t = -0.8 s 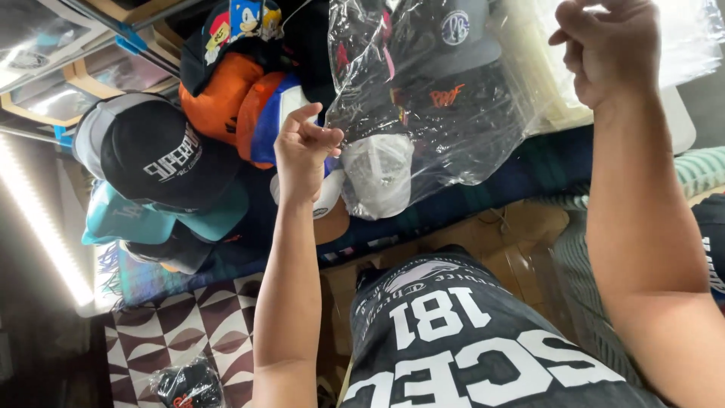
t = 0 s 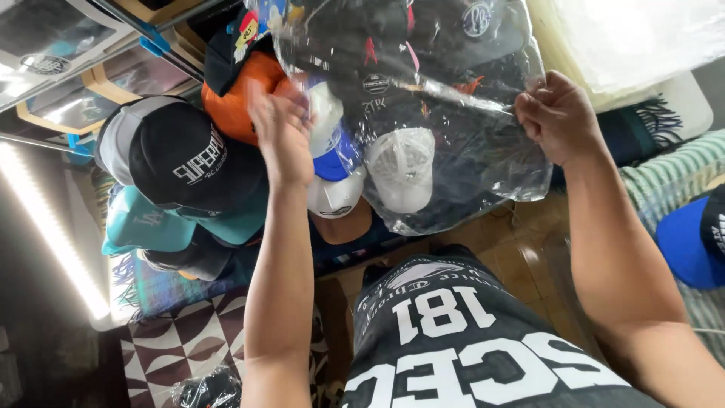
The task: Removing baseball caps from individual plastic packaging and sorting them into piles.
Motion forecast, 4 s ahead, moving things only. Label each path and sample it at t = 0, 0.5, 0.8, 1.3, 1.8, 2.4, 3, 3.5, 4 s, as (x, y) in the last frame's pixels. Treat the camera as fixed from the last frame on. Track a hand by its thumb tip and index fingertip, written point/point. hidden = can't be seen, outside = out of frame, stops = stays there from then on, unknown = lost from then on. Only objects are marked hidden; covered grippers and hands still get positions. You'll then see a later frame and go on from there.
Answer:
empty clear plastic bag: (413, 113) (405, 129) (441, 153) (414, 129) (415, 121) (482, 137) (519, 109) (542, 81) outside
left hand: (271, 97)/(257, 84) (324, 132)/(323, 113) (332, 157)/(322, 165) (330, 144)/(294, 110) (349, 159)/(338, 118) (410, 156)/(469, 127) (483, 109)/(465, 87) (457, 43)/(444, 41) outside
right hand: (516, 100)/(535, 101) (497, 108)/(492, 102) (514, 124)/(526, 122) (486, 114)/(508, 37) (505, 104)/(518, 107) (499, 97)/(580, 10) (549, 66)/(549, 69) (647, 38)/(602, 10) outside

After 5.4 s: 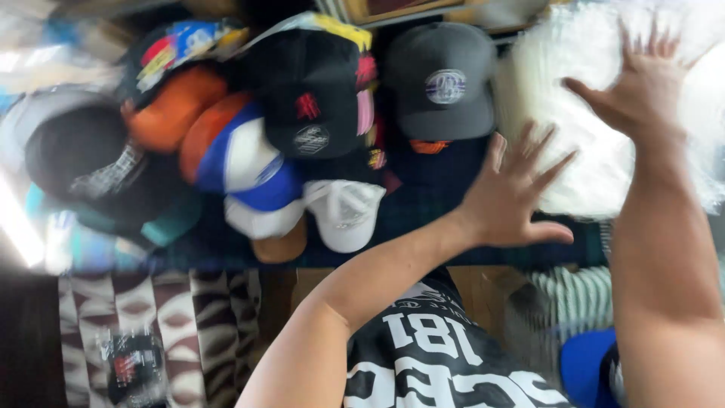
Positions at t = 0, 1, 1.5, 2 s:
black cap with red logo in plastic bag: (131, 366) (131, 366) (125, 368) (76, 298)
left hand: (572, 240)/(576, 151) (169, 353)/(182, 344) (162, 361)/(169, 358) (150, 331)/(143, 325)
right hand: (561, 80)/(625, 12) (203, 299)/(207, 286) (198, 298)/(201, 283) (56, 367)/outside

